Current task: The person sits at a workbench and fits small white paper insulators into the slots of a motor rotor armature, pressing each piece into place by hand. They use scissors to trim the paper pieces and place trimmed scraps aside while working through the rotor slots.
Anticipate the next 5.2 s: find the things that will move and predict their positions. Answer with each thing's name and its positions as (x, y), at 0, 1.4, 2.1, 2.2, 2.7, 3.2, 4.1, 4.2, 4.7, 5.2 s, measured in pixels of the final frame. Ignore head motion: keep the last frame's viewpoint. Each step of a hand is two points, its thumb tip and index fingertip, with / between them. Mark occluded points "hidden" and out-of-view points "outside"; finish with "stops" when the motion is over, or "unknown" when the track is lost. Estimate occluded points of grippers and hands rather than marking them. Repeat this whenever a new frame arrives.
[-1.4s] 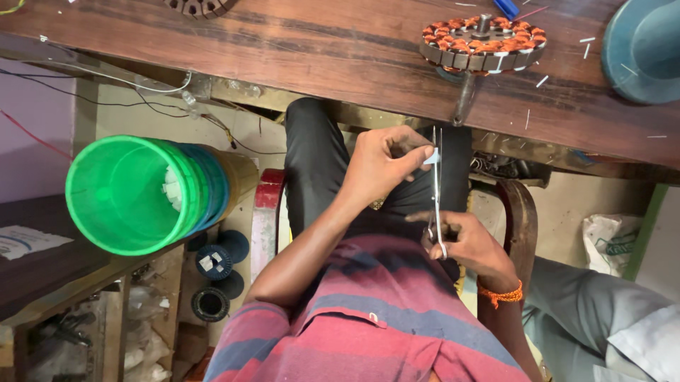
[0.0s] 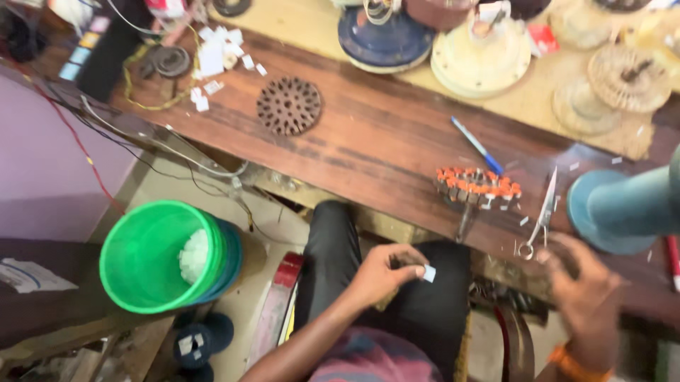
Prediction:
small white paper insulator: (428, 274) (429, 255) (429, 237) (438, 238) (445, 244) (430, 263) (421, 258) (420, 257) (416, 255) (427, 287)
left hand: (422, 272)/(423, 263) (424, 253)/(423, 253) (424, 247)/(423, 240) (433, 251)/(432, 238) (444, 250)/(444, 241) (424, 267)/(423, 258) (420, 259)/(422, 253) (421, 258)/(422, 253) (418, 256)/(411, 250) (420, 300)/(426, 281)
right hand: (534, 257)/(542, 240) (435, 261)/(437, 251) (435, 236)/(435, 233) (441, 235)/(441, 235) (452, 244)/(456, 233) (431, 267)/(439, 260) (433, 255)/(430, 248) (431, 253)/(429, 247) (418, 259)/(420, 245) (430, 282)/(434, 279)

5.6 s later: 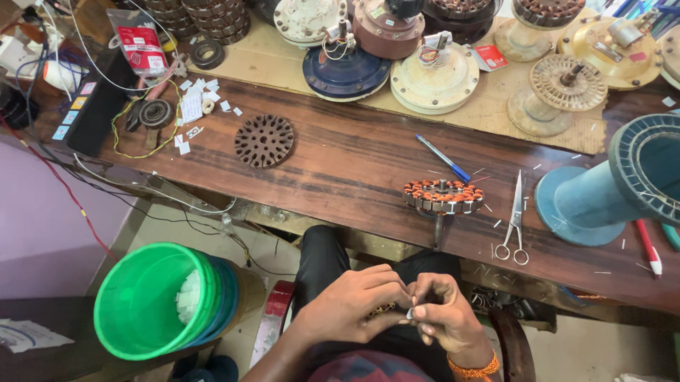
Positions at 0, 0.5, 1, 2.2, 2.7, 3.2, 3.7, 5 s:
small white paper insulator: (410, 314) (407, 304) (423, 296) (468, 281) (490, 277) (520, 256) (459, 213) (473, 197)
left hand: (404, 326)/(404, 304) (407, 311)/(405, 299) (430, 230)/(451, 188) (456, 225)/(485, 203) (449, 212)/(471, 168) (455, 212)/(462, 157) (447, 206)/(457, 171) (450, 204)/(467, 177)
right hand: (418, 308)/(422, 303) (417, 302)/(420, 298) (429, 295)/(433, 294) (472, 285)/(473, 286) (492, 282)/(495, 280) (518, 254)/(529, 252) (464, 211)/(470, 211) (475, 197)/(484, 194)

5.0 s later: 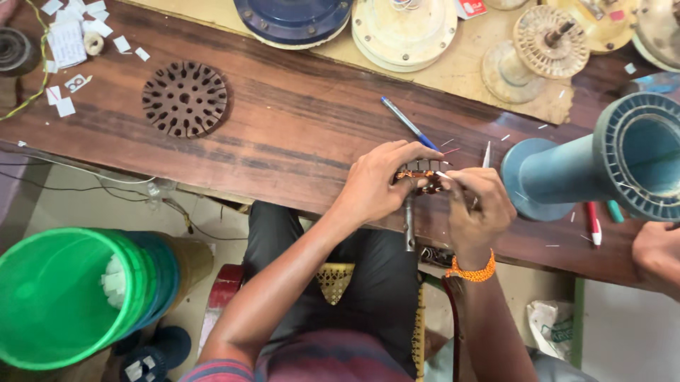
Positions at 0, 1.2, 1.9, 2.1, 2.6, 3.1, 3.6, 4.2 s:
small white paper insulator: (442, 175) (435, 187) (431, 179) (434, 181) (438, 193) (434, 186) (436, 187) (432, 201)
copper-wound rotor armature with shaft: (419, 175) (419, 183) (420, 176) (420, 177) (418, 187) (422, 182) (425, 179) (422, 194)
left hand: (416, 182)/(437, 153) (427, 191)/(430, 166) (419, 190)/(424, 159) (426, 182)/(433, 163) (430, 196)/(440, 170) (428, 192)/(433, 166) (427, 188)/(435, 163) (423, 207)/(436, 177)
right hand: (444, 174)/(455, 173) (444, 193)/(446, 183) (444, 188)/(440, 178) (448, 187)/(446, 177) (448, 199)/(449, 188) (443, 198)/(441, 188) (445, 199)/(443, 186) (436, 204)/(454, 189)

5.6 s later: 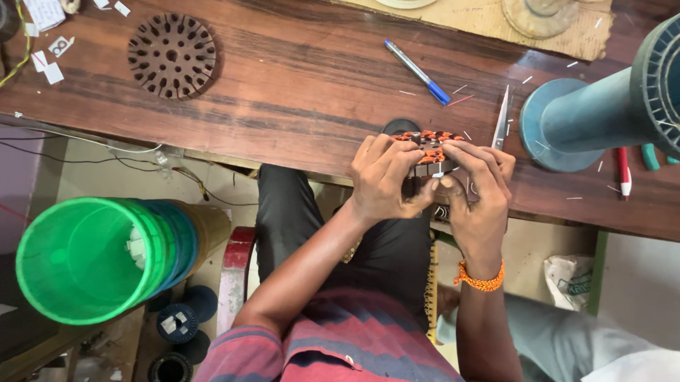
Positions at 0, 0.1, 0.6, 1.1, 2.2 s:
small white paper insulator: (438, 175) (438, 178) (419, 148) (411, 172) hidden
copper-wound rotor armature with shaft: (426, 150) (426, 150) (411, 136) (412, 141) (354, 133)
left hand: (435, 177)/(419, 152) (436, 181)/(420, 154) (418, 153)/(416, 121) (404, 176)/(412, 143) (345, 158)/(340, 136)
right hand: (437, 172)/(447, 147) (436, 175)/(447, 147) (456, 165)/(455, 142) (647, 209)/(643, 196) (580, 210)/(580, 203)

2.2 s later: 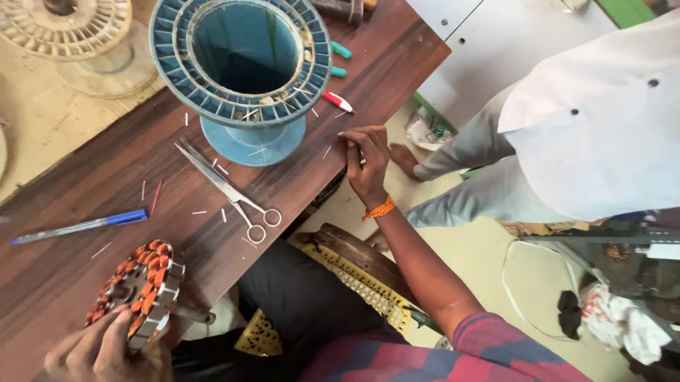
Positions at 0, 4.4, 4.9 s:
copper-wound rotor armature with shaft: (136, 296) (115, 325) (159, 269)
left hand: (159, 318)/(125, 318) (123, 331)/(83, 340) (173, 287)/(137, 289)
right hand: (351, 138)/(344, 135) (382, 214)/(382, 214) (334, 176)/(337, 172)

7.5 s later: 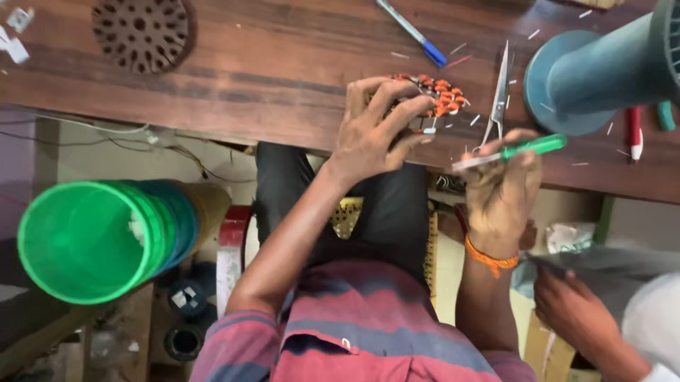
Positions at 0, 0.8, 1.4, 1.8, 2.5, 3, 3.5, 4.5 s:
copper-wound rotor armature with shaft: (423, 101) (422, 102) (420, 100) (420, 100) (422, 99) (414, 101) (415, 99) (399, 60)
green-handled screwdriver: (510, 152) (511, 146) (487, 142) (500, 118) (573, 125) (556, 135) (562, 135) (487, 138)
left hand: (424, 138)/(426, 101) (432, 138)/(427, 100) (429, 133)/(423, 96) (433, 130)/(422, 95) (424, 134)/(422, 98) (428, 128)/(418, 99) (397, 122)/(419, 88) (412, 145)/(413, 117)
right hand: (533, 154)/(515, 138) (495, 148)/(568, 109) (454, 133)/(493, 100) (470, 115)/(503, 72) (586, 135)/(580, 103) (567, 131)/(560, 113) (567, 132)/(561, 117) (486, 135)/(534, 95)

